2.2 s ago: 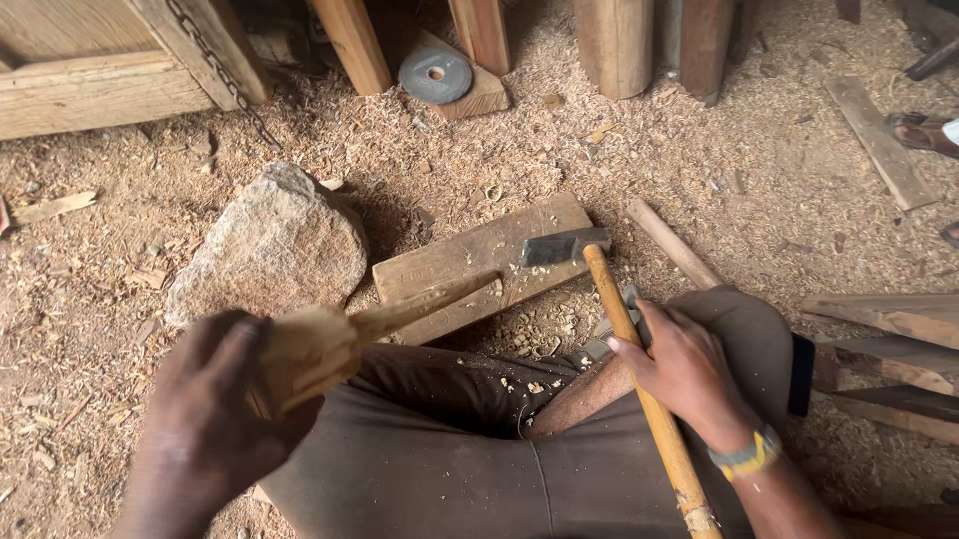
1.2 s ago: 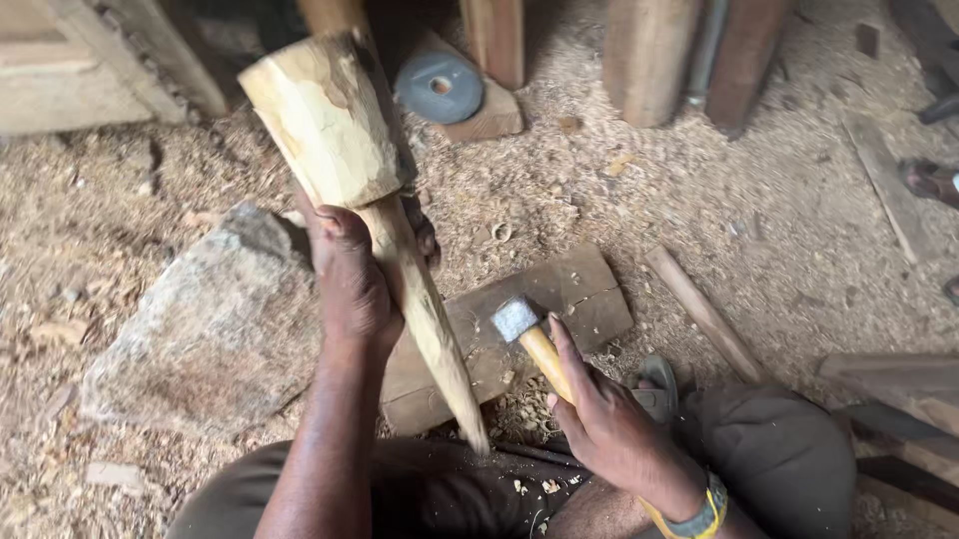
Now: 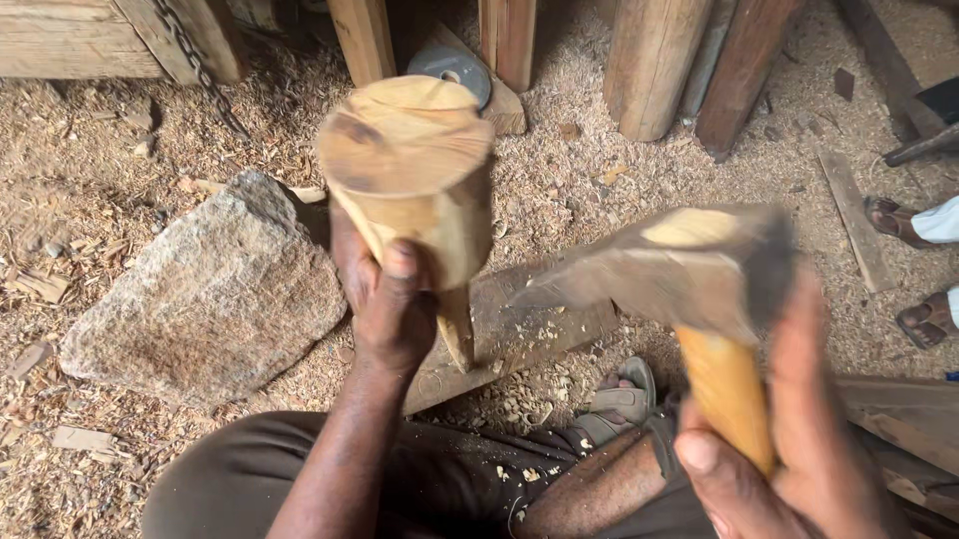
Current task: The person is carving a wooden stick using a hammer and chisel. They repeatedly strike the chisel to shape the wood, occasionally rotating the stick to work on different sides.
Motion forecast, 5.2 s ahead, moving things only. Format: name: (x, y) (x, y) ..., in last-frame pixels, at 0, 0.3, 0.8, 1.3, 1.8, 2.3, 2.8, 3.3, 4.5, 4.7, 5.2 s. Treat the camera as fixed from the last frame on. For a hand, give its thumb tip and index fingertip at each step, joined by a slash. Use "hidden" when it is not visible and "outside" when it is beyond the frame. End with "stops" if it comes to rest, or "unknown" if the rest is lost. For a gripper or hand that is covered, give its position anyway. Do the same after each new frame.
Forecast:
carved wooden mallet with a thick cylindrical head: (442, 269) (438, 275) (464, 278) (462, 280) (468, 284) (462, 285) (461, 281) (424, 254) (437, 242) (435, 241) (445, 243)
adze with a metal head and yellow wooden handle: (727, 389) (537, 406) (586, 394) (660, 416) (718, 439) (769, 445) (742, 418) (595, 380) (622, 382) (629, 397) (633, 408)
left hand: (404, 256)/(365, 157) (394, 264)/(356, 148) (433, 263)/(371, 146) (439, 267)/(371, 161) (449, 280)/(382, 171) (452, 295)/(369, 179) (458, 287)/(386, 156) (405, 240)/(339, 130) (418, 225)/(363, 123) (421, 217)/(361, 122) (439, 221)/(381, 121)
right hand: (685, 437)/(795, 289) (529, 443)/(538, 343) (567, 414)/(607, 293) (598, 428)/(670, 299) (617, 430)/(689, 316) (650, 432)/(728, 283) (702, 437)/(804, 299) (586, 423)/(614, 318) (598, 415)/(652, 290) (570, 415)/(610, 281) (584, 430)/(610, 324)

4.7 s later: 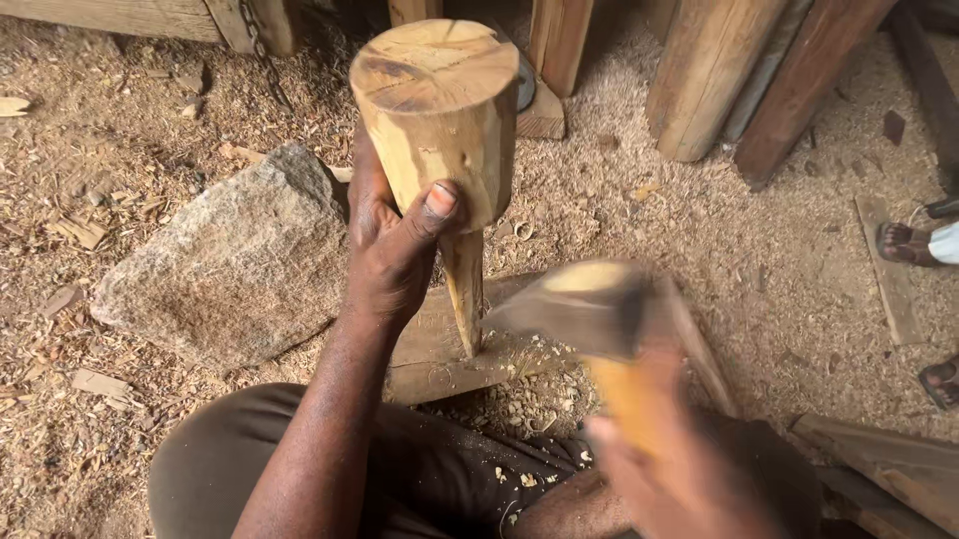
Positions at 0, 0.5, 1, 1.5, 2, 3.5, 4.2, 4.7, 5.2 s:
carved wooden mallet with a thick cylindrical head: (458, 225) (467, 228) (473, 239) (473, 243) (472, 246) (463, 239) (462, 234) (445, 219) (466, 222)
adze with a metal head and yellow wooden handle: (629, 401) (632, 411) (670, 427) (685, 440) (673, 424) (606, 402) (648, 414) (625, 426) (631, 428)
left hand: (449, 197)/(401, 102) (466, 203)/(420, 104) (472, 217)/(431, 122) (478, 223)/(421, 111) (471, 225)/(426, 120) (440, 215)/(395, 115) (445, 207)/(408, 111) (412, 187)/(380, 101) (449, 196)/(409, 104)
right hand: (568, 412)/(625, 285) (581, 428)/(619, 324) (581, 418)/(628, 300) (634, 448)/(727, 320) (642, 444)/(726, 321) (584, 437)/(633, 333) (613, 431)/(679, 315) (586, 445)/(645, 326) (604, 447)/(665, 342)

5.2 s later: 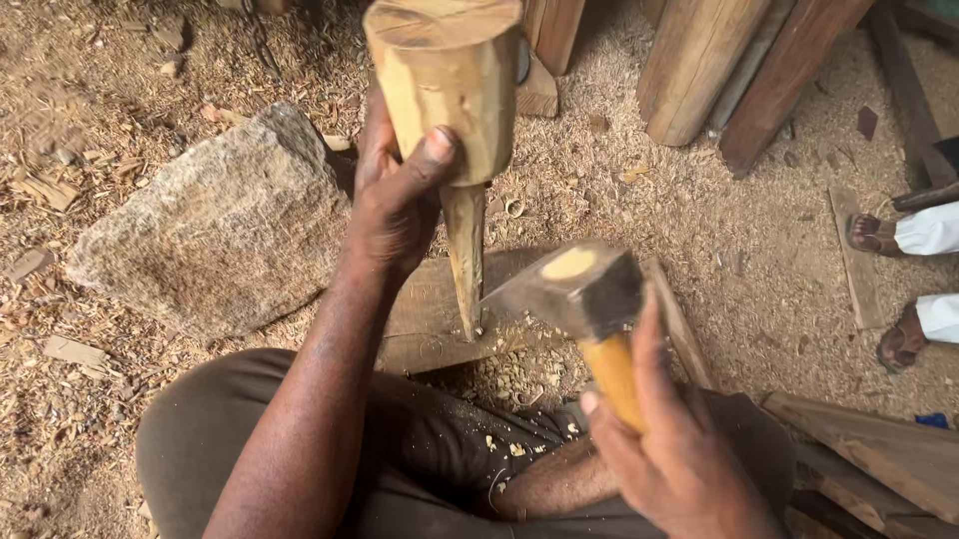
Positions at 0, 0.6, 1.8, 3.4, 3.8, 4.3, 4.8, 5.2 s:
carved wooden mallet with a thick cylindrical head: (462, 183) (467, 178) (461, 186) hidden (435, 340) (480, 367) (533, 404) (551, 418)
adze with a metal head and yellow wooden handle: (617, 382) (552, 377) (539, 374) (588, 375) (625, 444) (621, 437) stops
left hand: (448, 151)/(406, 62) (487, 158)/(408, 61) (494, 197)/(370, 85) unknown
right hand: (590, 402)/(653, 299) (540, 398)/(564, 299) (533, 407)/(550, 308) (520, 365)/(558, 293) (568, 353)/(581, 314) (498, 413)/(500, 411) (576, 496)/(563, 416) (721, 464)/(732, 436)

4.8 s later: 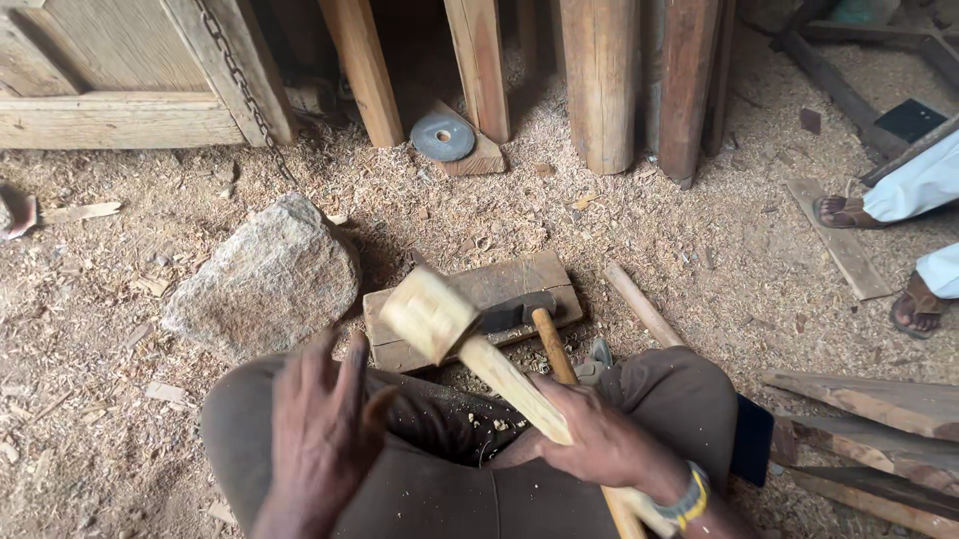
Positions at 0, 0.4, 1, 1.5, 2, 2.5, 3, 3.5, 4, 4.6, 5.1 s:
carved wooden mallet with a thick cylindrical head: (491, 367) (490, 359) (391, 265) (403, 231) (386, 223) (410, 230) (418, 229) (416, 228) (424, 229) (424, 232) (413, 235)
adze with a metal head and yellow wooden handle: (566, 377) (566, 377) (567, 366) (566, 377) (528, 378) (557, 338) (550, 322) (556, 335) (534, 346) (546, 349) (542, 369)
left hand: (389, 406)/(368, 341) (430, 414)/(427, 334) (433, 284)/(423, 281) (437, 234)/(428, 232) (392, 212)/(403, 229) (413, 220)/(428, 243) (421, 220)/(436, 255) (422, 219)/(435, 255) (431, 221)/(441, 254) stops
right hand: (540, 439)/(516, 372) (609, 359)/(592, 323) (564, 379)/(579, 345) (530, 343)/(535, 326) (508, 372)/(521, 319) (543, 367)/(563, 295) (542, 353)/(551, 276) (545, 364)/(551, 288) (522, 370)/(520, 290) (539, 373)/(538, 299) (532, 393)/(532, 318)

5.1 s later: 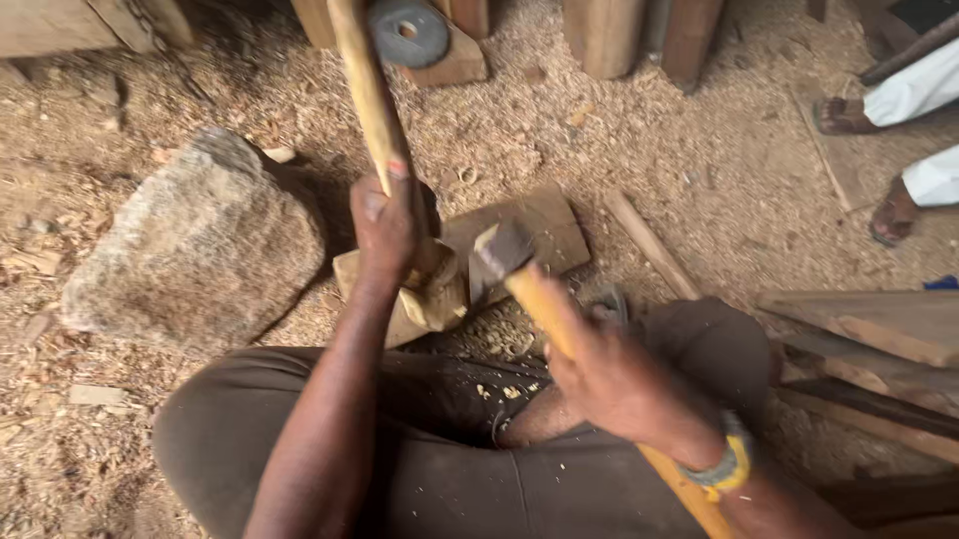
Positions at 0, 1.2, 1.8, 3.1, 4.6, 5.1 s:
carved wooden mallet with a thick cylindrical head: (393, 172) (403, 163) (405, 170) (354, 208) (428, 177) (417, 168)
adze with a metal head and yellow wooden handle: (566, 332) (593, 324) (565, 336) (585, 323) (580, 314) (553, 344)
left hand: (416, 150)/(428, 190) (420, 150)/(422, 181) (419, 154)/(430, 193) (405, 200)/(373, 174) (444, 206)/(442, 176) (443, 202)/(438, 168)
right hand: (554, 358)/(550, 272) (565, 340)/(566, 254) (550, 357)/(539, 266) (549, 291)/(565, 219) (564, 346)/(559, 249) (554, 366)/(526, 279)

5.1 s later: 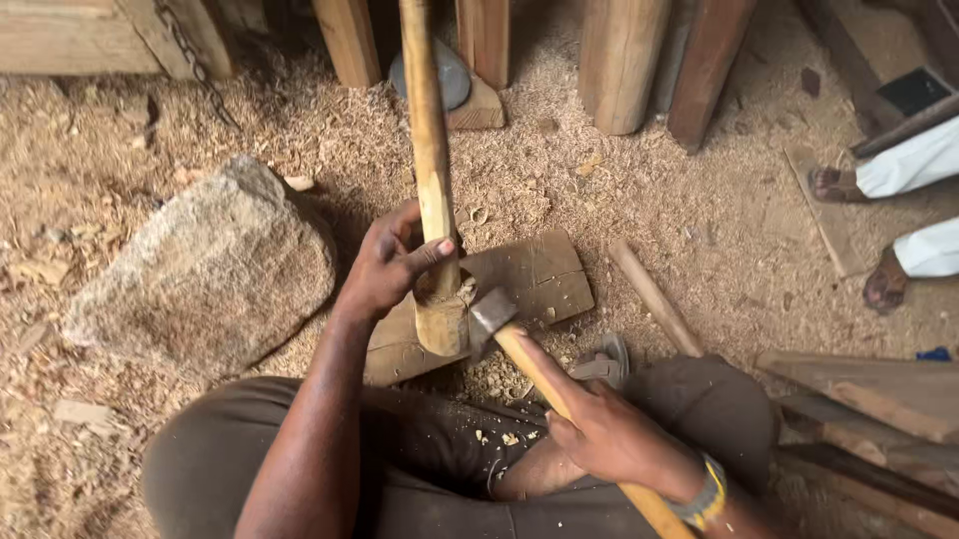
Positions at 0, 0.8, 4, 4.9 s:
carved wooden mallet with a thick cylindrical head: (436, 210) (454, 220) hidden (365, 241)
adze with a metal head and yellow wooden handle: (557, 394) (654, 362) (531, 345) (565, 372)
right hand: (557, 416)/(535, 325) (618, 405)/(637, 285) (509, 396)/(521, 321) (559, 421)/(563, 324)

